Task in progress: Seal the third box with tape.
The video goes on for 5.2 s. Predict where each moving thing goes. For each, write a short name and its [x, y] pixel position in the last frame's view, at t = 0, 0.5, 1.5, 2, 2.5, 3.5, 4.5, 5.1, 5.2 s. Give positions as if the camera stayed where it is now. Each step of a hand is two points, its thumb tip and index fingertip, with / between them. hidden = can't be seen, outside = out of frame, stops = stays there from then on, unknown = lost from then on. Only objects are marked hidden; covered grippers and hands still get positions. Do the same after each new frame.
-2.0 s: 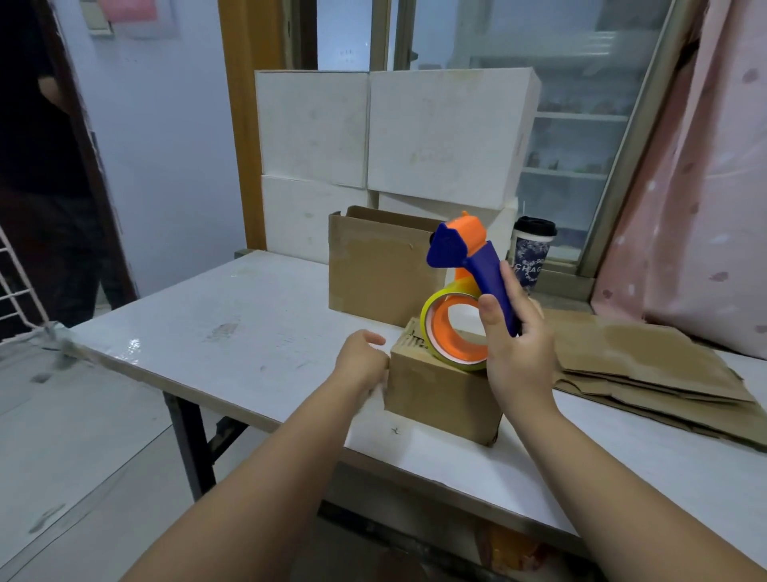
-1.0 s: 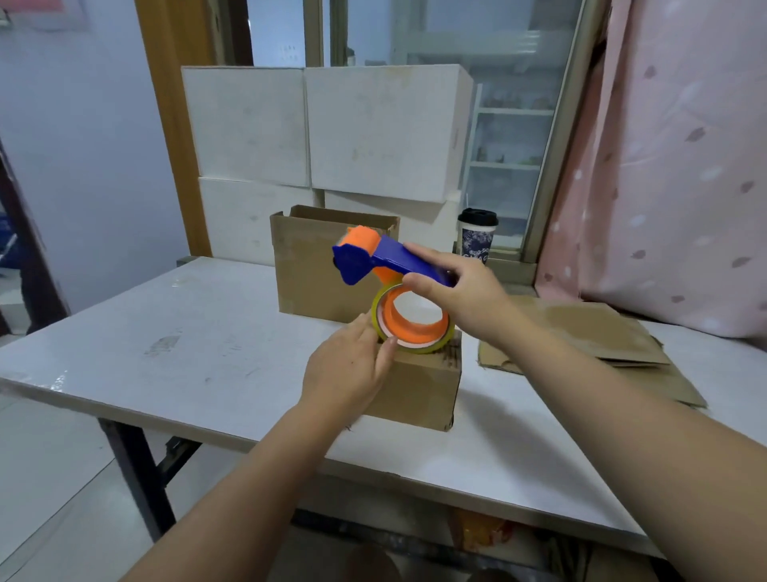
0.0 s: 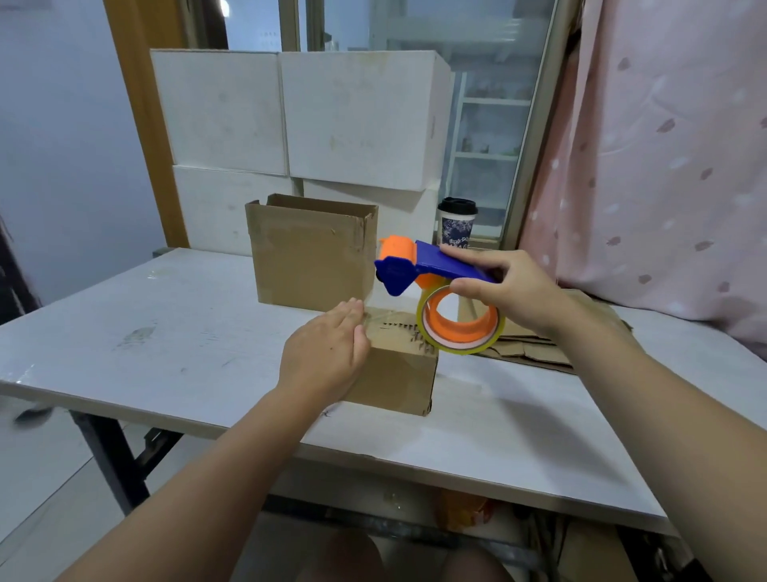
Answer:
blue and orange tape dispenser: [443, 292] [452, 286] [467, 342] [472, 338] [487, 354] [487, 374] [475, 376] [494, 406] [495, 403]
small closed cardboard box: [386, 360] [386, 360] [386, 360] [373, 356] [362, 352] [350, 346] [350, 339] stops
left hand: [358, 324]/[363, 291] [359, 323]/[366, 294] [366, 324]/[368, 301] [446, 357]/[426, 310] [415, 357]/[402, 337] [396, 350]/[387, 330] [420, 394]/[407, 353] [424, 384]/[413, 351] [423, 374]/[408, 324]
right hand: [446, 281]/[436, 243] [461, 283]/[465, 242] [480, 345]/[488, 306] [475, 336]/[489, 296] [484, 357]/[489, 310] [483, 373]/[480, 330] [439, 350]/[458, 357] [480, 360]/[493, 400] [487, 357]/[495, 395]

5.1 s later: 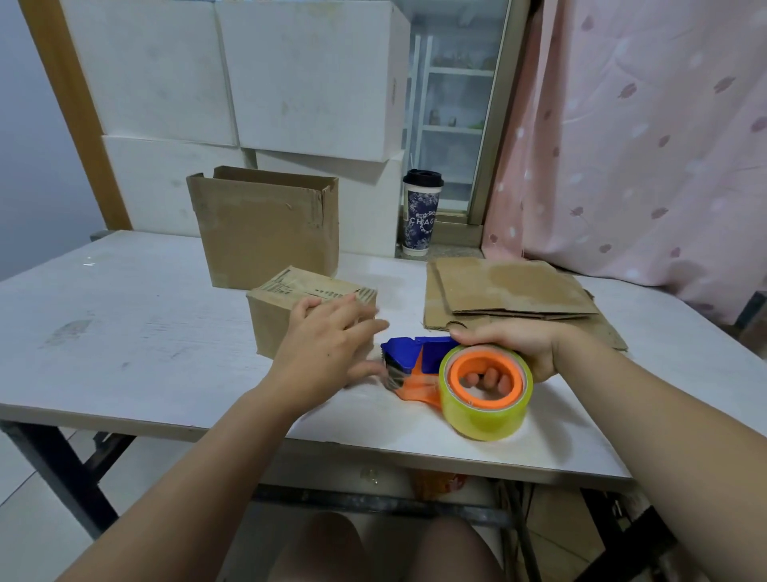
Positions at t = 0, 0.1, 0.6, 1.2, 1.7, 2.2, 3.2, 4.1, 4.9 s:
blue and orange tape dispenser: [461, 382] [463, 378] [481, 352] [439, 279] [402, 264] [408, 264] [411, 266] [405, 266] [394, 271]
small closed cardboard box: [312, 320] [310, 320] [319, 319] [372, 323] [380, 327] stops
left hand: [390, 364]/[378, 330] [388, 354]/[372, 302] [369, 322]/[376, 323] [370, 304]/[380, 278] [384, 261]/[381, 254] [351, 267]/[371, 270] [347, 287]/[357, 297] [330, 292]/[342, 330] [331, 302]/[338, 321]
right hand: [446, 336]/[461, 376] [453, 332]/[462, 370] [482, 312]/[467, 350] [452, 246]/[435, 237] [395, 258]/[395, 211] [412, 255]/[407, 210] [403, 250]/[391, 213] [399, 257]/[391, 215] [382, 264]/[381, 216]

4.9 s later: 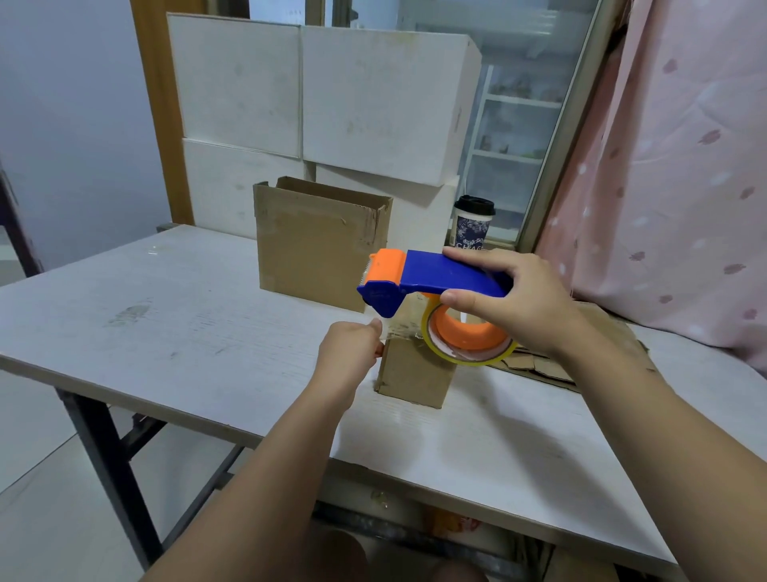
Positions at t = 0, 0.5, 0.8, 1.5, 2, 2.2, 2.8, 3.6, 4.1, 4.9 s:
blue and orange tape dispenser: [446, 302] [437, 305] [436, 303] [452, 295] [483, 315] [497, 325] [509, 337] [501, 361] [478, 354] [501, 349]
small closed cardboard box: [417, 358] [417, 358] [417, 358] [417, 358] [417, 358] [417, 358] [417, 358] [417, 358] [404, 339] [414, 336]
left hand: [373, 321]/[379, 342] [384, 338]/[374, 360] [384, 334]/[394, 302] [414, 344]/[409, 328] [426, 351]/[419, 323] [405, 348]/[411, 330] [402, 347]/[408, 330] [429, 387]/[423, 326] [441, 336]/[419, 329] [429, 344]/[429, 327]
right hand: [436, 295]/[438, 245] [428, 292]/[428, 248] [428, 287]/[427, 247] [449, 295]/[452, 243] [479, 317]/[469, 267] [510, 325]/[503, 273] [528, 345]/[525, 295] [507, 378]/[518, 327] [485, 377]/[496, 338] [505, 384]/[515, 309]

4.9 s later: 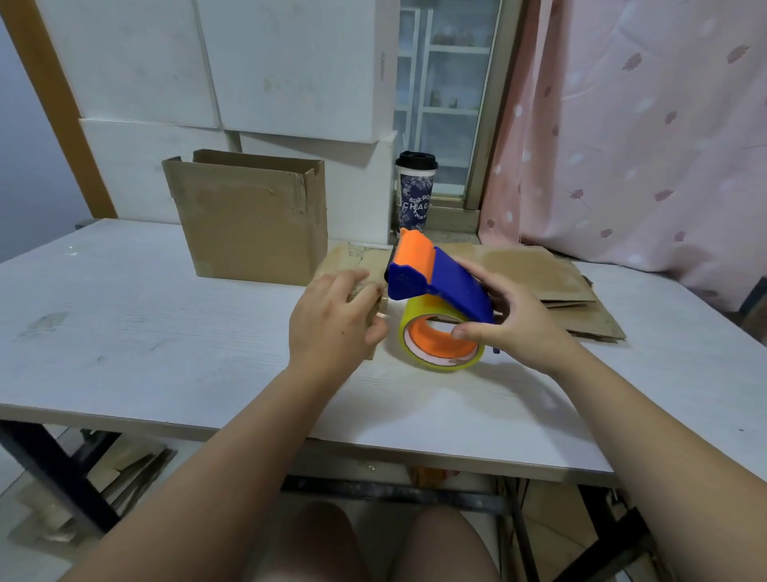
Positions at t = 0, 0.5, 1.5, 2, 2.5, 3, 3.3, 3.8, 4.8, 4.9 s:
blue and orange tape dispenser: [439, 300] [441, 304] [475, 311] [459, 323] [456, 302] [462, 352] [461, 365] [472, 382] [457, 383] [457, 383]
left hand: [372, 306]/[371, 289] [369, 313]/[365, 299] [374, 302]/[367, 291] [366, 321]/[365, 291] [394, 316]/[396, 281] [401, 361]/[396, 333] [396, 362]/[390, 337] [334, 345]/[380, 315] [370, 289]/[388, 247] [368, 303]/[394, 256]
right hand: [446, 334]/[448, 257] [442, 333]/[445, 255] [474, 340]/[461, 269] [446, 320]/[426, 276] [426, 287]/[415, 272] [449, 328]/[451, 345] [442, 330]/[452, 353] [459, 351]/[470, 365] [405, 288]/[396, 238] [407, 274]/[385, 229]

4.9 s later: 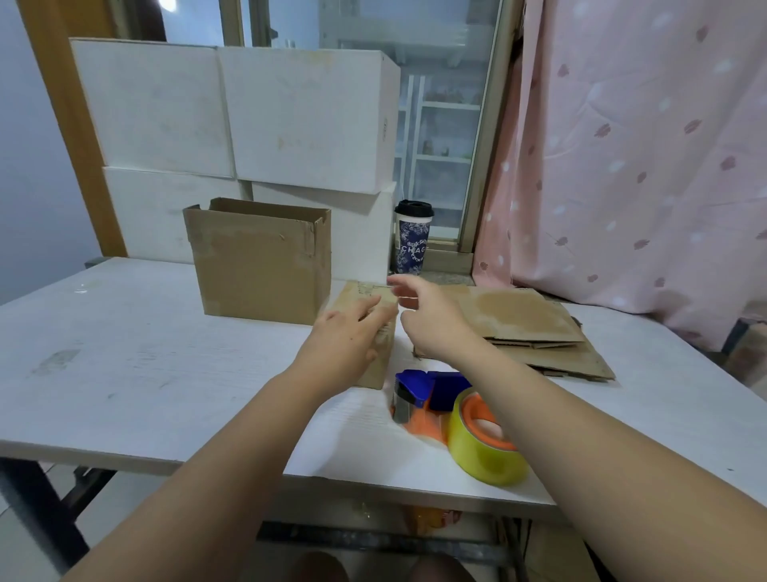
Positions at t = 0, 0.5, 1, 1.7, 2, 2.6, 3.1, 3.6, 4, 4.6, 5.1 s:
blue and orange tape dispenser: [460, 424] [460, 424] [460, 424] [460, 424] [460, 424] [460, 424] [460, 424] [460, 424] [460, 424] [463, 408] [455, 319]
small closed cardboard box: [362, 334] [358, 328] [358, 329] [355, 331] [355, 331] [359, 334] [357, 336] [340, 346] [338, 350] [328, 343] [385, 360]
left hand: [371, 343]/[396, 298] [320, 332]/[337, 311] [326, 330]/[336, 316] [335, 305]/[354, 307] [341, 320]/[348, 307] [360, 331]/[352, 321] [342, 323]/[355, 321] [335, 312]/[332, 304] [361, 316]/[317, 314] [300, 313]/[305, 304] [378, 355]/[377, 329]
right hand: [408, 316]/[388, 274] [399, 324]/[375, 309] [387, 338]/[377, 312] [376, 313]/[377, 318] [377, 331]/[376, 312] [376, 331]/[377, 314] [382, 334]/[376, 314] [400, 330]/[376, 308] [461, 357]/[443, 351] [470, 408]/[476, 406] [467, 298]/[448, 322]

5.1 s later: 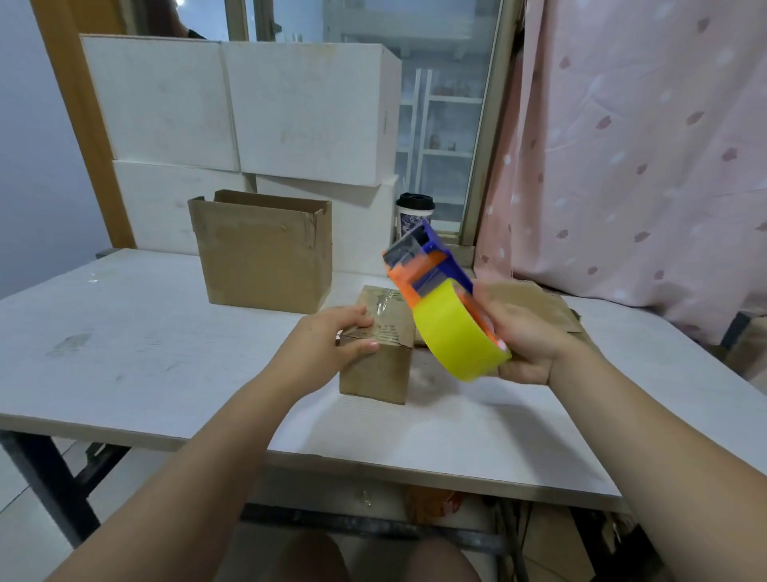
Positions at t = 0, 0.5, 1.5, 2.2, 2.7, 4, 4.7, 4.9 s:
blue and orange tape dispenser: [446, 305] [418, 282] [407, 282] [390, 288] [383, 298] [364, 300] [365, 304] [359, 307]
left hand: [374, 342]/[374, 317] [390, 289]/[373, 272] [366, 295]/[373, 300] [350, 305]/[359, 313] [353, 309]/[361, 308] [330, 317]/[343, 326] [329, 321]/[342, 323] [331, 323]/[339, 331]
right hand: [460, 286]/[441, 310] [431, 247]/[424, 240] [423, 254]/[427, 234] [407, 270]/[412, 240] [399, 278]/[408, 243] [361, 271]/[366, 243] [378, 283]/[380, 248] [366, 285]/[372, 249]

